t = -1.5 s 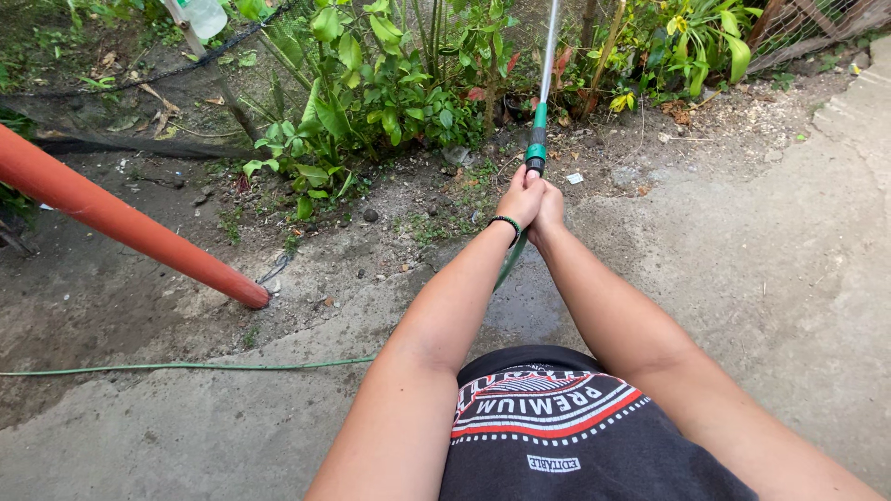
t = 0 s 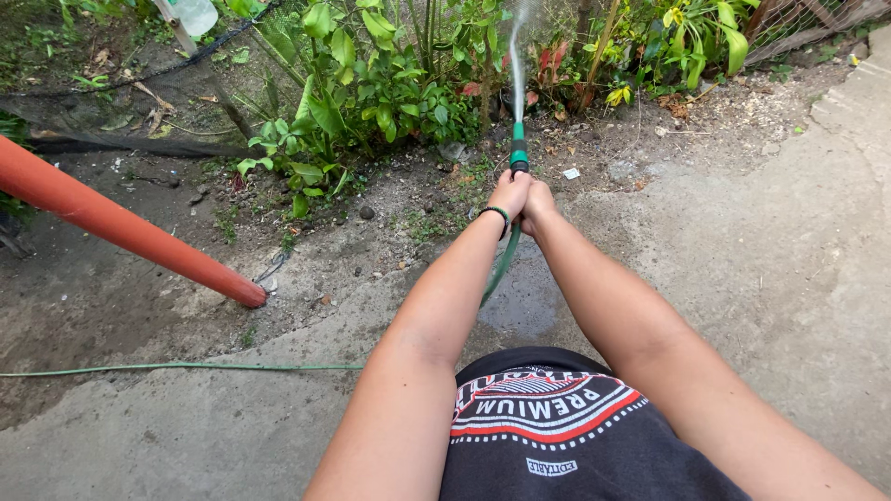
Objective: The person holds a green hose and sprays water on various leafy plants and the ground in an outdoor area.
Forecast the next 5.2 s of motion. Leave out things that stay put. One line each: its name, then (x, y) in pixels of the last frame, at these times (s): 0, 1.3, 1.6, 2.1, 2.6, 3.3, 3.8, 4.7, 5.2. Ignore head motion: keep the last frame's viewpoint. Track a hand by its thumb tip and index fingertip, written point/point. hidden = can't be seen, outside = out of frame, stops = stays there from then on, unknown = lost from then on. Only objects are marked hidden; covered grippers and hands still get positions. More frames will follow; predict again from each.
green garden hose with spray nozzle: (519, 159) (468, 167) (430, 158) (373, 120) (344, 66) outside outside outside outside
left hand: (525, 176)/(520, 176) (478, 183)/(464, 178) (438, 173)/(427, 169) (377, 132)/(377, 133) (338, 85)/(335, 85) (310, 14)/(302, 6) outside outside outside
right hand: (520, 173)/(511, 179) (470, 179)/(465, 188) (433, 173)/(428, 187) (377, 129)/(371, 125) (347, 84)/(357, 68) (323, 6)/outside outside outside outside

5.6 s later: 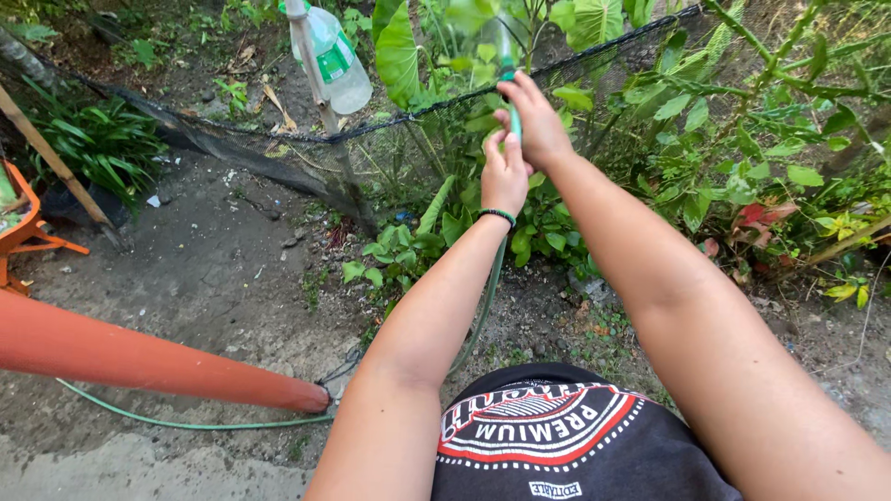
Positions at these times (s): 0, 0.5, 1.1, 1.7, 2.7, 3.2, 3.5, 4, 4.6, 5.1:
green garden hose with spray nozzle: (512, 111) (519, 117) (514, 116) (486, 89) (528, 116) (519, 162) (514, 180) (478, 182) (472, 142) (486, 127)
left hand: (513, 134)/(508, 131) (527, 146)/(506, 126) (513, 152)/(494, 131) (477, 159)/(472, 140) (513, 186)/(522, 182) (503, 219)/(506, 218) (488, 230)/(492, 226) (454, 248)/(461, 251) (456, 210)/(475, 217) (470, 197)/(487, 202)
right hand: (514, 128)/(501, 94) (502, 115)/(501, 90) (497, 106)/(498, 85) (461, 68)/(465, 45) (509, 102)/(513, 83) (503, 147)/(507, 135) (503, 164)/(507, 153) (465, 177)/(469, 163) (460, 125)/(458, 118) (472, 108)/(471, 101)

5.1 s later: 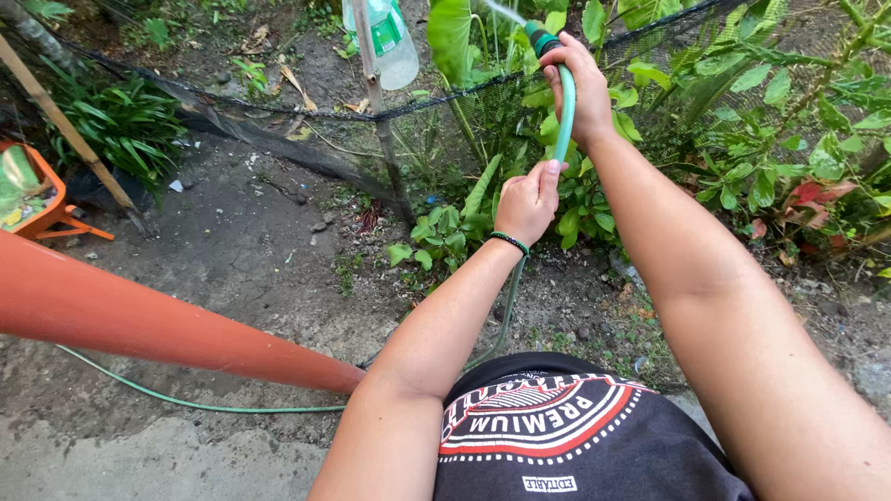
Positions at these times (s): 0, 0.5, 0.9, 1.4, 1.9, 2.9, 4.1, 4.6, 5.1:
green garden hose with spray nozzle: (567, 89) (571, 87) (569, 91) (568, 94) (550, 137) (546, 135) (539, 113) stops
left hand: (552, 164)/(564, 170) (558, 166)/(569, 173) (558, 168)/(568, 177) (563, 172)/(571, 179) (554, 201)/(555, 194) (560, 213)/(561, 197) (553, 189)/(551, 174) stops
right hand: (548, 70)/(548, 62) (551, 72)/(548, 64) (550, 73)/(548, 67) (550, 79)/(548, 74) (563, 119)/(547, 129) (546, 142)/(554, 121) (538, 122)/(546, 95) (537, 121)/(542, 98) (538, 125)/(536, 106)

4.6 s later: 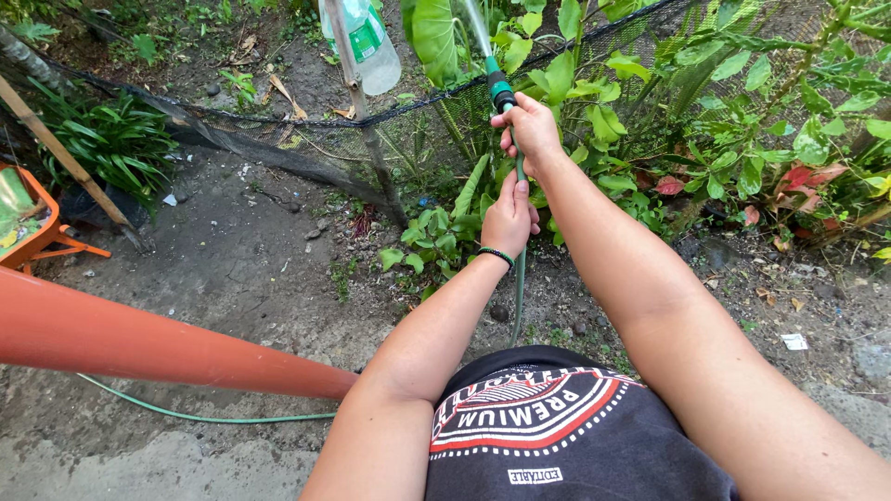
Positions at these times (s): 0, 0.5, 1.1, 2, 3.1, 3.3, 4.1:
green garden hose with spray nozzle: (507, 109) (508, 112) (503, 106) (511, 123) (509, 133) (508, 133) (516, 127)
left hand: (524, 182)/(525, 167) (525, 184)/(525, 170) (526, 184)/(526, 167) (524, 183)/(527, 175) (512, 202)/(513, 187) (513, 200)/(511, 184) (504, 194)/(509, 182)
right hand: (507, 116)/(512, 92) (509, 120)/(507, 100) (507, 118)/(510, 88) (513, 122)/(514, 110) (507, 161)/(514, 135) (506, 160)/(511, 134) (504, 153)/(517, 129)

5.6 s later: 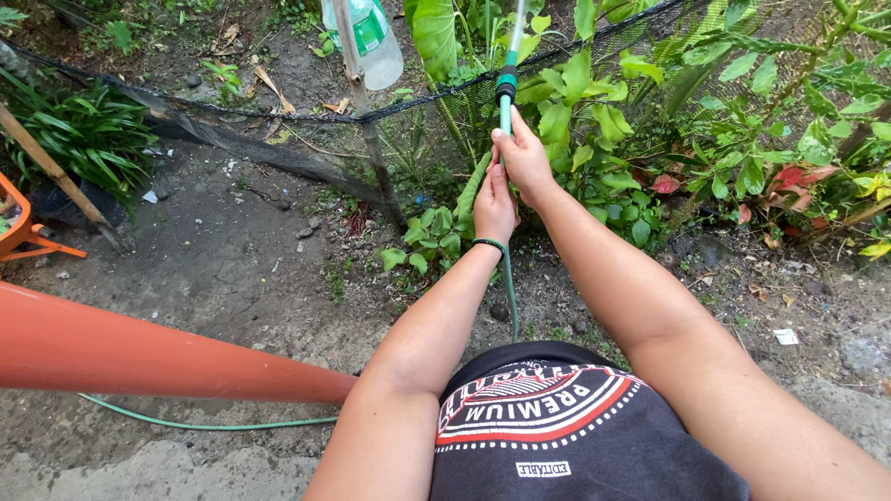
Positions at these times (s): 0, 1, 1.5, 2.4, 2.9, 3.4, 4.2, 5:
green garden hose with spray nozzle: (505, 103) (514, 100) (515, 99) (517, 117) (556, 113) (580, 59) (606, 4) (608, 9)
left hand: (498, 166)/(499, 147) (499, 167)/(506, 151) (497, 163)/(506, 150) (503, 176)/(506, 160) (515, 173)/(528, 166) (543, 115)/(546, 112) (572, 56)/(574, 67) (573, 59)/(574, 58)
right hand: (496, 136)/(508, 103) (498, 133)/(518, 99) (497, 130)/(517, 98) (504, 146)/(518, 119) (533, 134)/(560, 111) (560, 76)/(573, 55) (591, 12)/(583, 16) (592, 16)/(585, 12)

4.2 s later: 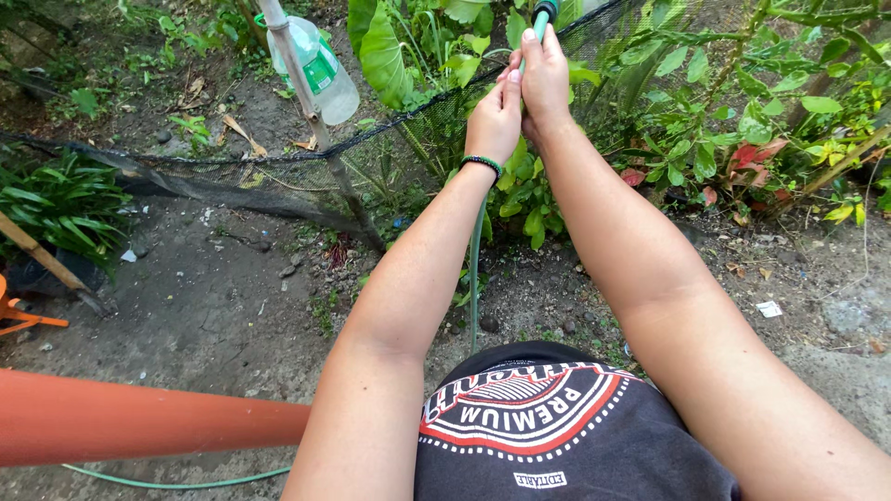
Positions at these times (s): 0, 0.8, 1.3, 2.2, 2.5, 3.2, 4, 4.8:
left hand: (516, 74)/(521, 83) (518, 76)/(520, 75) (517, 85)/(517, 81) (514, 96)/(525, 100) (510, 97)/(524, 98) (498, 100)/(521, 109) (503, 92)/(527, 110) (520, 91)/(545, 109)
right hand: (528, 32)/(522, 36) (530, 35)/(523, 32) (528, 44)/(523, 35) (524, 57)/(532, 36) (523, 55)/(545, 31) (509, 58)/(543, 26) (514, 52)/(549, 17) (530, 52)/(557, 21)

